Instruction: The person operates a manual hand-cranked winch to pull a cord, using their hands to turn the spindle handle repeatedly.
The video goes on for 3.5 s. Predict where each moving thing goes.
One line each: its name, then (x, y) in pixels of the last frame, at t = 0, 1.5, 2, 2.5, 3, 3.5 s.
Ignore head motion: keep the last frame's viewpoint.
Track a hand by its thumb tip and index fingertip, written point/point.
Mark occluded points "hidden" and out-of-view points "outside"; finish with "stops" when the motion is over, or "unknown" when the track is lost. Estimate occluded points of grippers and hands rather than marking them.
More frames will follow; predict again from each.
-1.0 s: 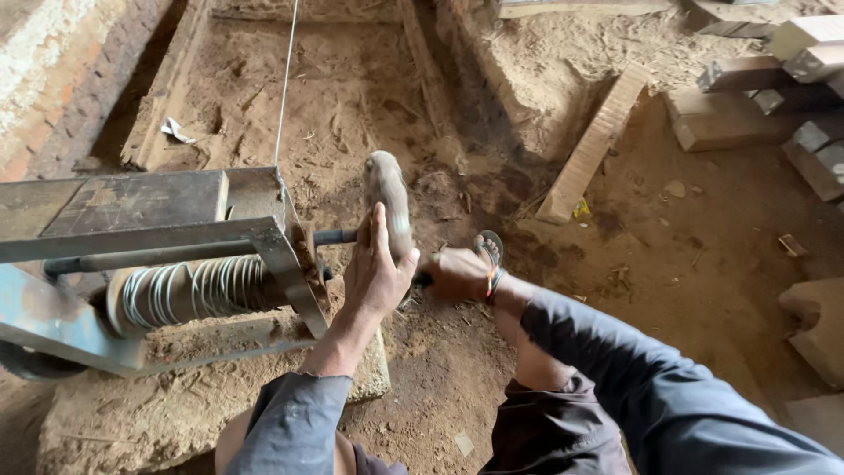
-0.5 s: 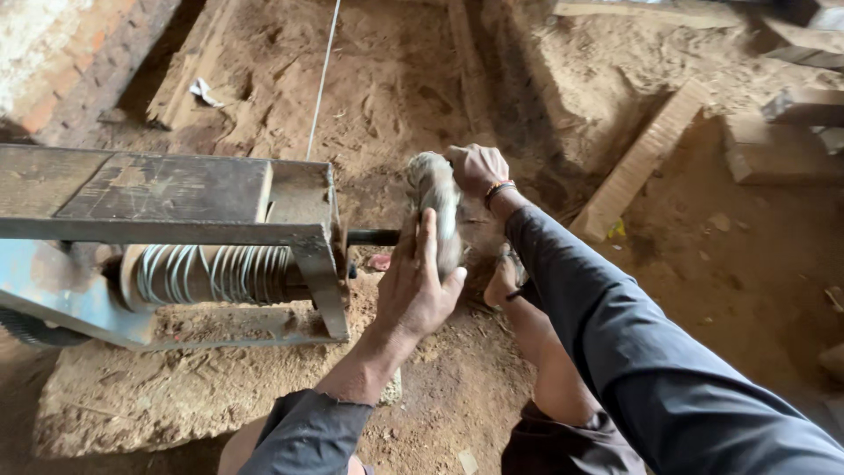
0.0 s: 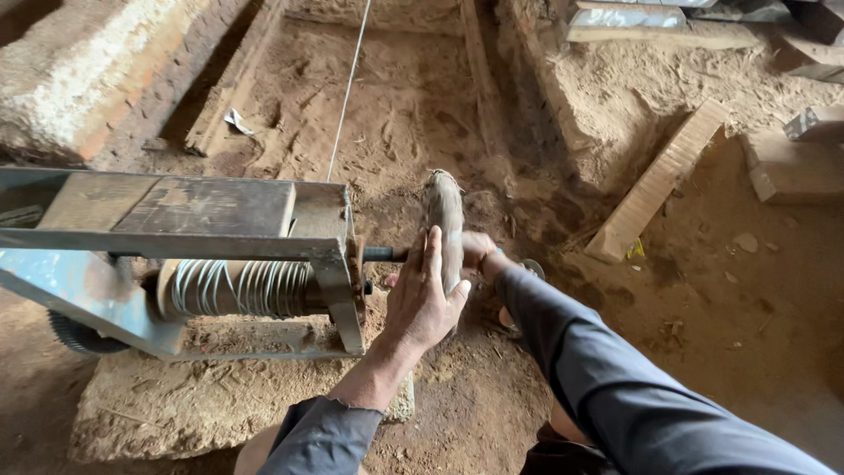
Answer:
left hand: (464, 280)/(429, 222) (462, 278)/(434, 226) (470, 276)/(435, 224) (463, 261)/(430, 212) (454, 293)/(416, 256) (452, 238)/(408, 205)
right hand: (448, 257)/(455, 255) (457, 332)/(464, 327) (472, 189)/(477, 185) (451, 268)/(456, 265) (468, 325)/(472, 311) (455, 213)/(451, 195)

